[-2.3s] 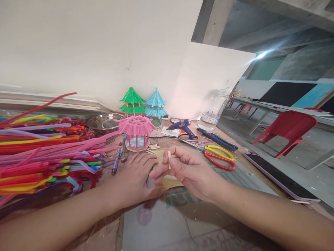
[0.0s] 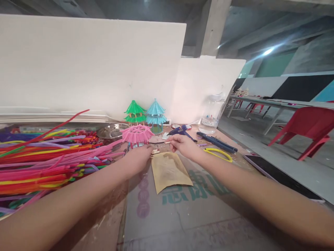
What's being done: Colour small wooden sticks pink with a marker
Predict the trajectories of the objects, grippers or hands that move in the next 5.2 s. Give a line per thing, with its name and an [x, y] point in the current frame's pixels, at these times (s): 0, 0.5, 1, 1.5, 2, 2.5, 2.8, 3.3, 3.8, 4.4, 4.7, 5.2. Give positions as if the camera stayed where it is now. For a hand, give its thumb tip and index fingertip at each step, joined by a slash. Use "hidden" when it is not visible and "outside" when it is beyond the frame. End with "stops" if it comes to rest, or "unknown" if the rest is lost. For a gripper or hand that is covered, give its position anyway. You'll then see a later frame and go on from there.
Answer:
tan sandpaper sheet: [170, 172] [170, 172] [192, 167] [187, 163] stops
small wooden stick: [168, 142] [173, 147] [177, 142] [163, 154] [162, 162] [164, 163] [163, 162] [163, 163] [162, 164] [165, 167] stops
bunch of small wooden sticks: [155, 151] [157, 151] [158, 151] [158, 151] [158, 157] [158, 158] [158, 160] [157, 156] [157, 157] stops
right hand: [169, 143]/[167, 143] [168, 148]/[173, 150] [175, 147]/[175, 142] [161, 153]/[163, 159] [160, 157]/[160, 161] [160, 159]/[159, 162] [159, 160]/[157, 163] [161, 158]/[160, 162] [158, 161]/[160, 167] [157, 164]/[158, 169] [157, 164]/[161, 170] [161, 164]/[158, 167]

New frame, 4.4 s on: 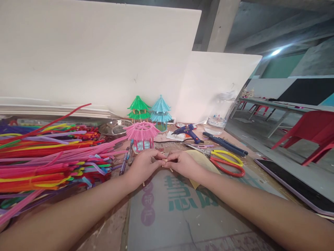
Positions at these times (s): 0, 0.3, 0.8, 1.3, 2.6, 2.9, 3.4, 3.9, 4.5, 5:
small wooden stick: [144, 184] [144, 184] [144, 184] [144, 184] [144, 184] [144, 184] [144, 179] [159, 178] [173, 142] [170, 134]
bunch of small wooden sticks: [164, 160] [164, 161] [164, 159] [164, 162] [160, 154] [159, 155] stops
left hand: [164, 162]/[165, 161] [166, 163]/[167, 162] [165, 160]/[166, 161] [166, 161]/[166, 161] [162, 156]/[160, 159] [158, 157]/[159, 156] [139, 170]/[146, 168] [149, 173]/[158, 176] [179, 147]/[167, 153] [171, 138]/[163, 147]
right hand: [163, 164]/[163, 169] [162, 164]/[166, 171] [166, 164]/[163, 167] [166, 162]/[165, 167] [167, 165]/[170, 165] [170, 162]/[167, 166] [169, 159]/[167, 157] [174, 152]/[167, 150] [186, 151]/[183, 148] [187, 153]/[185, 153]

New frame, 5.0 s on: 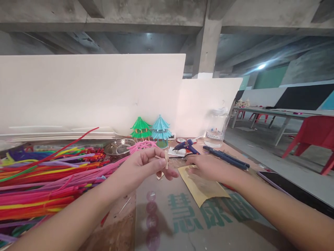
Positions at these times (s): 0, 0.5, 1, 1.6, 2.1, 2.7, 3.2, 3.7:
tan sandpaper sheet: [204, 186] [204, 186] [208, 197] [97, 158] [104, 151] [112, 147] [124, 144] [124, 144]
left hand: [171, 160]/[165, 167] [153, 177]/[155, 178] [158, 179]/[160, 176] [70, 120]/[75, 120] [65, 142]/[64, 137] unknown
right hand: [189, 169]/[188, 169] [195, 184]/[184, 161] [196, 185]/[187, 175] [118, 153]/[118, 156] [109, 160]/[114, 151] [167, 193]/[166, 198] unknown

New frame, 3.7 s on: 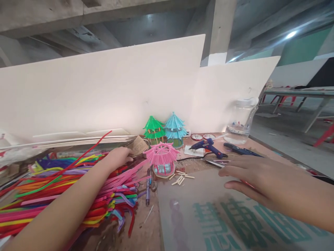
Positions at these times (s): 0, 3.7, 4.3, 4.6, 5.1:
tan sandpaper sheet: [139, 146] [139, 146] [138, 136] [138, 131] [132, 146]
clear plastic marker case: hidden [212, 239] [212, 228] [214, 233] [215, 234]
left hand: [131, 158]/[133, 158] outside unknown
right hand: [225, 180]/[230, 187] [200, 204]/[191, 198] [201, 201]/[191, 195] stops

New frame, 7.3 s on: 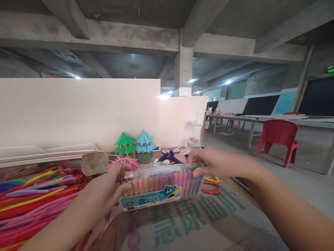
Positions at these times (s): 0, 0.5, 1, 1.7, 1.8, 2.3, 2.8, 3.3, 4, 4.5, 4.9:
clear plastic marker case: [162, 186] [162, 186] [159, 184] [159, 193] [158, 192] [174, 202] [176, 204] [177, 198] stops
left hand: [129, 181]/[127, 173] [129, 183]/[126, 176] [127, 181]/[124, 179] unknown
right hand: [191, 173]/[192, 169] [198, 174]/[199, 171] [181, 172]/[177, 168] [174, 192]/[177, 196] [175, 190]/[180, 195] [175, 163]/[177, 169] [187, 152]/[184, 152] [184, 151]/[185, 155] stops

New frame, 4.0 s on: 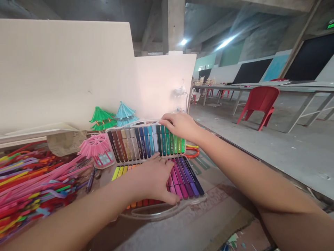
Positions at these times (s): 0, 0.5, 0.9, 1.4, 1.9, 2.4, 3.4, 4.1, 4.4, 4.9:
pink marker: hidden hidden hidden hidden hidden hidden [178, 179] [178, 170] [155, 156] hidden
left hand: [178, 202]/[173, 169] [179, 205]/[173, 168] [176, 209]/[171, 170] [181, 204]/[173, 170] [181, 197]/[176, 167] [181, 202]/[176, 158] [181, 201]/[175, 169] [183, 170]/[176, 171] [156, 161]/[154, 156] [111, 163]/[107, 170]
right hand: [160, 120]/[162, 125] [159, 121]/[161, 126] [159, 122]/[160, 128] [162, 122]/[163, 125] [163, 121]/[164, 123] [162, 120]/[163, 123] [163, 119]/[164, 122] [162, 121]/[163, 124] [161, 129]/[164, 133] unknown

